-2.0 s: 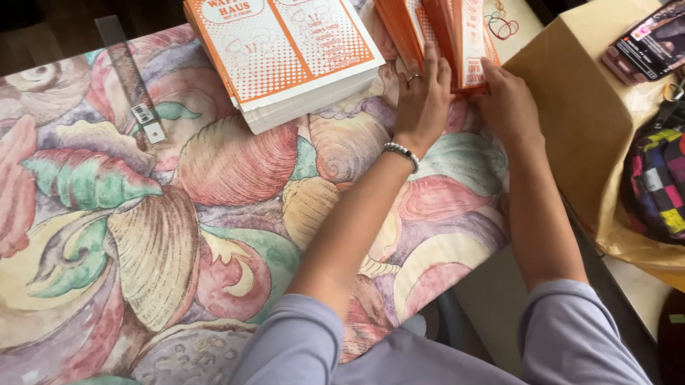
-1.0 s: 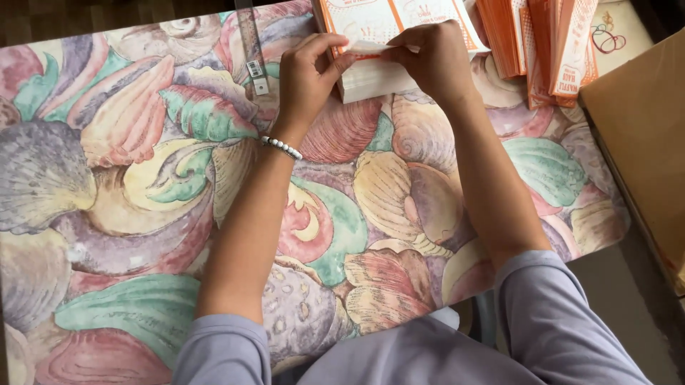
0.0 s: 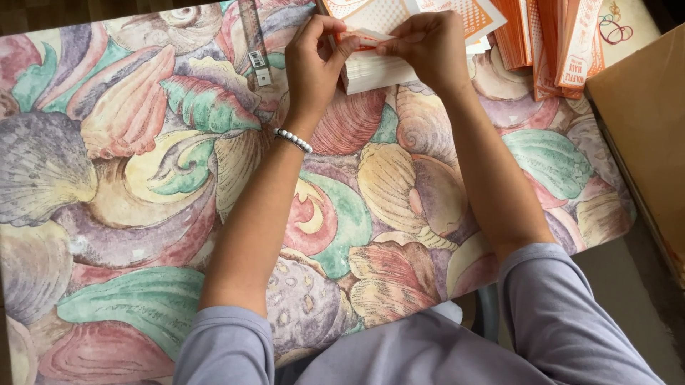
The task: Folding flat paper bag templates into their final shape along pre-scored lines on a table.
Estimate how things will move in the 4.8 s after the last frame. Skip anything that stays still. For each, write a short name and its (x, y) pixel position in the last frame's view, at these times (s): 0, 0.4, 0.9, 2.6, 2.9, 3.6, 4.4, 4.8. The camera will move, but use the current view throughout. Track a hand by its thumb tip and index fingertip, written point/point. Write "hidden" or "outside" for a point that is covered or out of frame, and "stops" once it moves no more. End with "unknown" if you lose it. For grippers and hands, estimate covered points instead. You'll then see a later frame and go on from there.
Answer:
thin bunch of orange-and-white paper bag templates: (401, 15) (395, 17) (396, 18) (461, 56) (464, 130) (441, 133) (436, 131) (444, 126)
left hand: (360, 35)/(345, 31) (361, 39)/(348, 44) (357, 40)/(351, 39) (452, 111)/(423, 20) (420, 123)/(408, 127) (384, 138)/(385, 130) (381, 120)/(380, 115) (386, 125)/(382, 124)
right hand: (373, 50)/(391, 44) (386, 31)/(394, 30) (385, 33)/(392, 31) (500, 68)/(561, 85) (558, 150)/(643, 55) (492, 160)/(510, 138) (487, 150)/(510, 124) (490, 149)/(503, 141)

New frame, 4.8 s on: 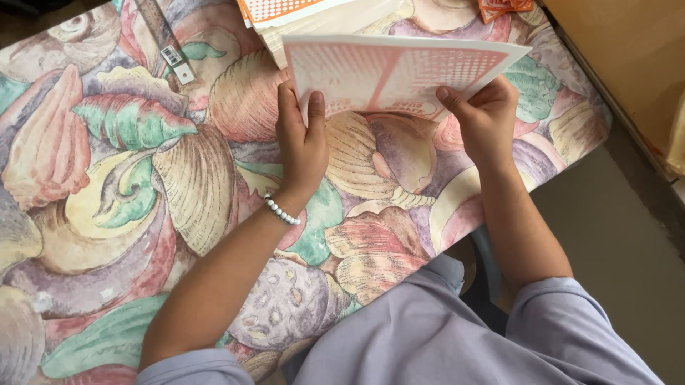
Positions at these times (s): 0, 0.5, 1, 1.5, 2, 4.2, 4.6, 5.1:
thin bunch of orange-and-white paper bag templates: (390, 77) (388, 69) (391, 69) (378, 69) (376, 65) (371, 66) (399, 173) (376, 162)
left hand: (315, 94)/(313, 94) (311, 94)/(317, 83) (321, 97)/(323, 83) (319, 100)/(327, 95) (309, 98)/(317, 93) (325, 91)/(323, 79) (336, 183)/(334, 157) (310, 117)/(312, 104)
right hand: (438, 91)/(450, 78) (434, 91)/(444, 78) (435, 93)/(446, 78) (398, 10)/(418, 16) (437, 74)/outside (397, 11)/(399, 16) (407, 86)/(402, 94) (366, 96)/(364, 100)

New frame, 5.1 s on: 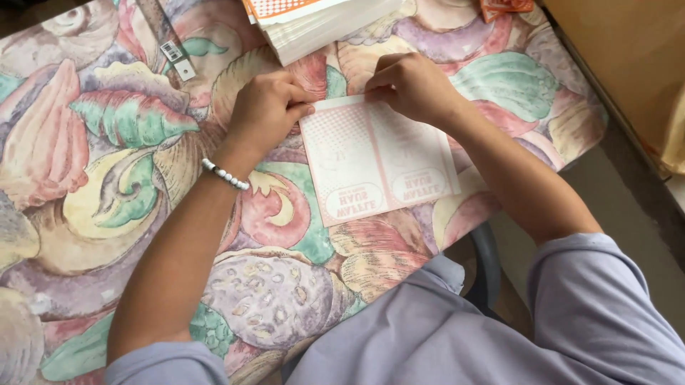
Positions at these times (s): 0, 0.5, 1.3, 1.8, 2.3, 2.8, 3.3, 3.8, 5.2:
left hand: (313, 112)/(315, 98) (313, 109)/(314, 105) (313, 110)/(299, 132) (314, 115)/(305, 129) (311, 102)/(306, 125) (316, 104)/(308, 123) (298, 111)/(288, 125) (329, 133)/(339, 105) (341, 137)/(352, 102)
right hand: (369, 91)/(367, 95) (382, 93)/(376, 96) (389, 111)/(370, 101) (390, 111)/(370, 102) (389, 106)/(347, 103) (383, 105)/(335, 105) (380, 105)/(332, 106) (387, 106)/(375, 101) (412, 98)/(412, 97)

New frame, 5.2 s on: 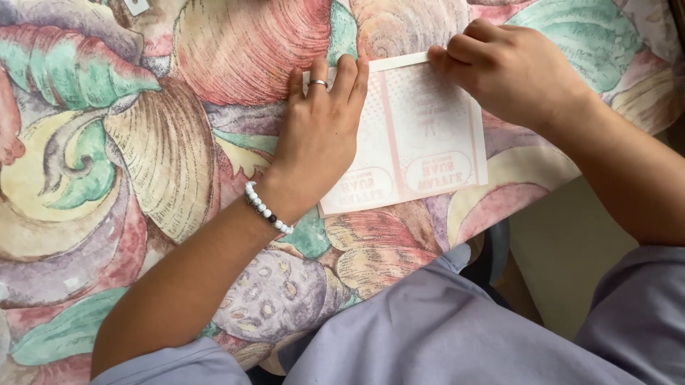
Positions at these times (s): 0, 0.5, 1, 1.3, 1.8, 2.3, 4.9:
thin bunch of orange-and-white paper bag templates: (392, 133) (392, 130) (393, 130) (391, 130) (391, 131) (392, 130) (405, 155)
left hand: (342, 108)/(359, 60) (345, 108)/(372, 57) (355, 99)/(384, 53) (352, 100)/(380, 56) (329, 105)/(348, 62) (326, 92)/(355, 59) (309, 188)/(293, 126)
right hand: (441, 58)/(442, 56) (434, 62)/(447, 66) (436, 60)/(430, 60) (500, 54)/(478, 49) (424, 64)/(421, 60) (427, 61)/(402, 63) (332, 24)/(328, 24)

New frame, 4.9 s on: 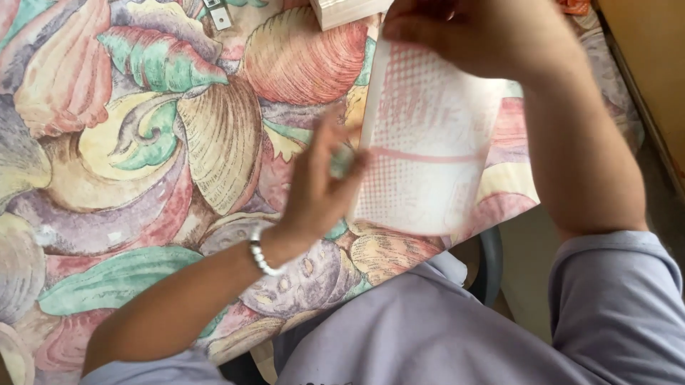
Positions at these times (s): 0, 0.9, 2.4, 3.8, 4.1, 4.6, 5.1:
thin bunch of orange-and-white paper bag templates: (426, 144) (395, 147) stops
left hand: (362, 143)/(349, 105) (357, 129)/(340, 79) (357, 129)/(344, 79) (358, 104)/(369, 61) (362, 106)/(367, 70) (364, 112)/(370, 72) (366, 109)/(372, 72)
right hand: (382, 42)/(378, 43) (344, 70)/(348, 68) (375, 88)/(378, 87) (407, 82)/(395, 85) (444, 92)/(424, 80) (441, 91)/(418, 82) (445, 100)/(414, 84)

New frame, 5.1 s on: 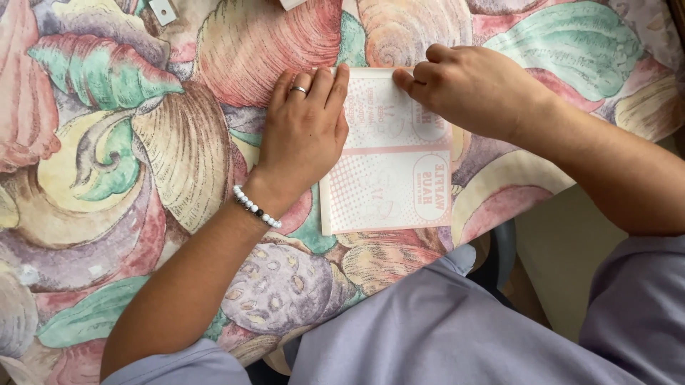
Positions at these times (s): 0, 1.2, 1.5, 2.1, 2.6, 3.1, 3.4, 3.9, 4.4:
thin bunch of orange-and-white paper bag templates: (386, 150) (387, 148) (387, 151) (387, 150) (393, 146) (431, 131) (471, 91) (486, 98) (458, 118)
left hand: (342, 110)/(345, 65) (349, 113)/(358, 63) (351, 112)/(350, 64) (353, 105)/(341, 68) (358, 111)/(340, 61) (401, 83)/(385, 50) (388, 82)/(385, 59) (394, 96)/(402, 75) (369, 75)/(368, 61)
right hand: (439, 86)/(400, 70) (474, 76)/(457, 71) (388, 90)/(372, 70) (367, 96)/(363, 85) (464, 100)/(477, 50) (460, 117)/(471, 73) (508, 82)/(522, 60) (525, 99)/(552, 56) (530, 92)/(525, 98)

